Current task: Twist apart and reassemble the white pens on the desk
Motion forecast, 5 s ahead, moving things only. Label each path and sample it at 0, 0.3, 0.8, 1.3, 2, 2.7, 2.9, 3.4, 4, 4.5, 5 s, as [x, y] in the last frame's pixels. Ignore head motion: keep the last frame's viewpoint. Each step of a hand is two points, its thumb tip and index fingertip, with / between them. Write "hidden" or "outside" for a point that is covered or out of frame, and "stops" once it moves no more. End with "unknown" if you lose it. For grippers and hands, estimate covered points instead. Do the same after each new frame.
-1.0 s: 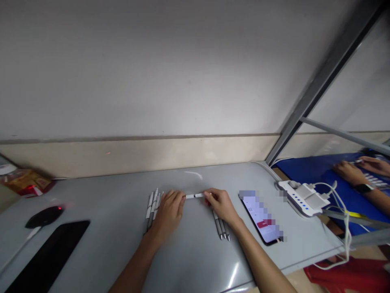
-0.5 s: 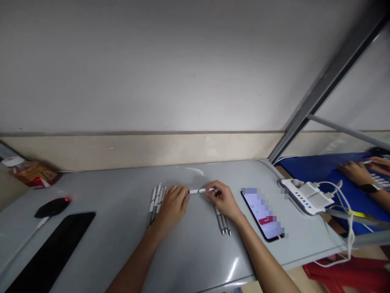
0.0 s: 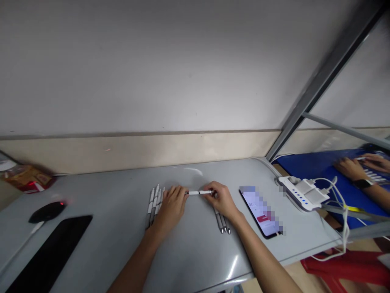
right hand: [206, 194]/[204, 192] [205, 196]/[203, 193] [207, 194]/[204, 196] [215, 189]/[208, 186] [209, 192]/[203, 188] [210, 190]/[206, 188] [210, 190]/[206, 188] [204, 195]/[199, 193] [203, 196]/[201, 193] [205, 192]/[204, 194] [206, 194]/[206, 191]

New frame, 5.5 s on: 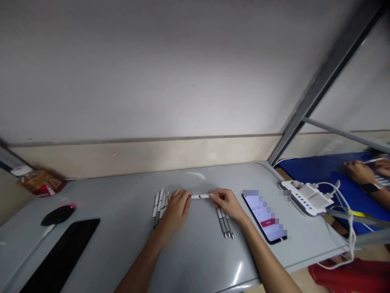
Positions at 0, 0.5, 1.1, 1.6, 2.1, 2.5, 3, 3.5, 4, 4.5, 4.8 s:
white pen with gray grip: [196, 197] [195, 196] [195, 198] [196, 199] [199, 199] [228, 190] [231, 194] [230, 194] [232, 203] [233, 211] [232, 212]
left hand: [191, 199]/[193, 200] [191, 199]/[193, 200] [191, 200]/[194, 202] [190, 200]/[191, 205] [190, 200]/[192, 205] [196, 204]/[198, 203] [185, 198]/[187, 198] [185, 199]/[187, 198] [171, 197]/[168, 197] [169, 196]/[165, 197] [172, 197]/[168, 198]
right hand: [210, 196]/[212, 201] [209, 199]/[210, 193] [209, 197]/[211, 204] [208, 198]/[208, 202] [210, 193]/[214, 207] [228, 179]/[222, 182] [230, 178]/[226, 175] [228, 179]/[224, 177] [223, 185]/[223, 187] [226, 193]/[223, 193] [225, 194]/[223, 195]

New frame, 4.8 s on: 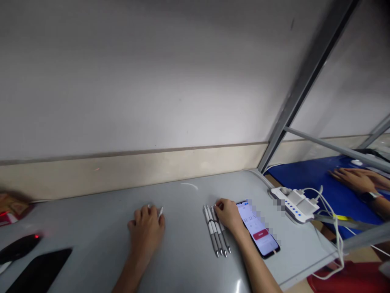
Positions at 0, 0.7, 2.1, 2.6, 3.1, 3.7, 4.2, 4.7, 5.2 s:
white pen with gray grip: [222, 228] [221, 231] [224, 237] stops
white pen with gray grip: [155, 229] [160, 227] [163, 219] [167, 220] [189, 223] [190, 213] [186, 214] stops
left hand: [161, 215]/[156, 216] [165, 214]/[159, 211] [168, 208]/[166, 211] [174, 211]/[174, 212] [192, 224]/[195, 217] [184, 218]/[187, 217] [179, 215]/[180, 224] [184, 217]/[186, 216] [183, 217]/[183, 220]
right hand: [217, 206]/[215, 208] [218, 207]/[217, 209] [215, 209]/[215, 211] [216, 205]/[216, 207] [196, 215]/[192, 217] [203, 204]/[205, 222] [200, 211]/[196, 214] [201, 210]/[199, 205] [200, 213]/[199, 211]

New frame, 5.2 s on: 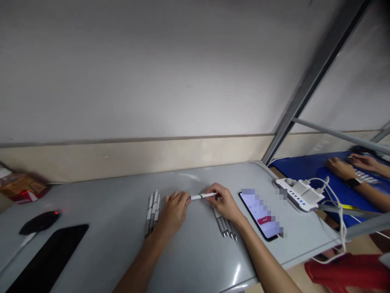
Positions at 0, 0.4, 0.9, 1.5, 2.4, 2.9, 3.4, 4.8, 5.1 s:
white pen with gray grip: [195, 197] [193, 200] [194, 204] [194, 205] [196, 195] [197, 199] [192, 195] [192, 204] [191, 203]
left hand: [189, 201]/[190, 204] [189, 201]/[189, 206] [193, 205]/[194, 206] [191, 204]/[191, 209] [190, 201]/[194, 198] [191, 203]/[195, 200] [189, 199]/[189, 202] [187, 207]/[189, 207] [185, 206]/[188, 206]
right hand: [206, 198]/[205, 196] [203, 202]/[202, 197] [202, 204]/[198, 200] [203, 206]/[194, 205] [212, 195]/[206, 191] [204, 201]/[199, 199] [195, 197]/[191, 192] [200, 207]/[199, 202] [202, 205]/[202, 201]

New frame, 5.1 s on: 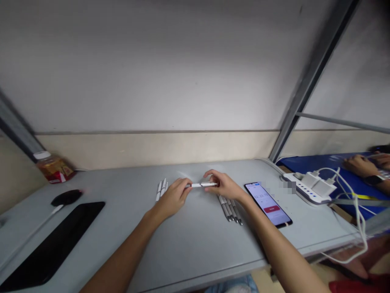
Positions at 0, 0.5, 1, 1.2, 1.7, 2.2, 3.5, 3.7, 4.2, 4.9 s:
white pen with gray grip: [196, 186] [197, 186] [195, 185] [196, 186] [196, 182] [198, 185] [223, 183] [222, 183] [222, 183] [212, 196]
white pen with gray grip: [165, 192] [165, 192] [165, 192] [165, 192] [165, 192] [165, 192] [165, 192] [166, 204] [167, 204] [169, 206]
left hand: [191, 188]/[193, 189] [191, 187]/[193, 188] [190, 187]/[192, 191] [189, 187]/[190, 193] [190, 186]/[191, 187] [188, 184]/[187, 191] [169, 186]/[168, 184] [170, 187]/[170, 185] [172, 188]/[170, 185] [174, 186]/[170, 185]
right hand: [206, 187]/[207, 185] [208, 183]/[209, 187] [207, 185]/[207, 185] [206, 182]/[209, 193] [207, 177]/[207, 187] [205, 178]/[209, 190] [219, 167]/[218, 163] [218, 167]/[218, 163] [219, 167]/[219, 164] [206, 180]/[204, 179]

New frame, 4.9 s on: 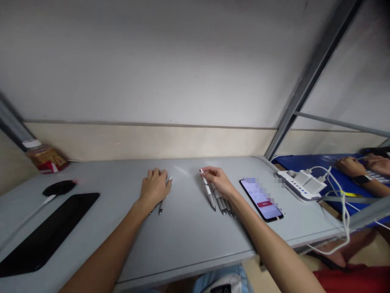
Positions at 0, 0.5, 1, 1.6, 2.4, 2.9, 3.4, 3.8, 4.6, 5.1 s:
white pen with gray grip: [208, 190] [213, 197] [216, 201] stops
white pen with gray grip: [165, 196] [165, 195] [168, 195] [173, 188] [194, 177] [195, 174] [195, 174] [194, 176] [199, 176] [196, 174]
left hand: [170, 179]/[166, 179] [172, 182]/[166, 185] [173, 183]/[167, 186] [177, 178]/[171, 183] [192, 181]/[191, 185] [185, 178]/[184, 183] [183, 177]/[183, 184] [186, 181]/[187, 182] [187, 181]/[187, 185] [183, 178]/[188, 177]
right hand: [203, 174]/[201, 173] [200, 189]/[201, 178] [205, 193]/[203, 180] [207, 194]/[204, 183] [203, 172]/[207, 181] [205, 170]/[209, 184] [201, 176]/[200, 179] [203, 178]/[202, 180] [202, 180]/[198, 180] [212, 174]/[208, 172]

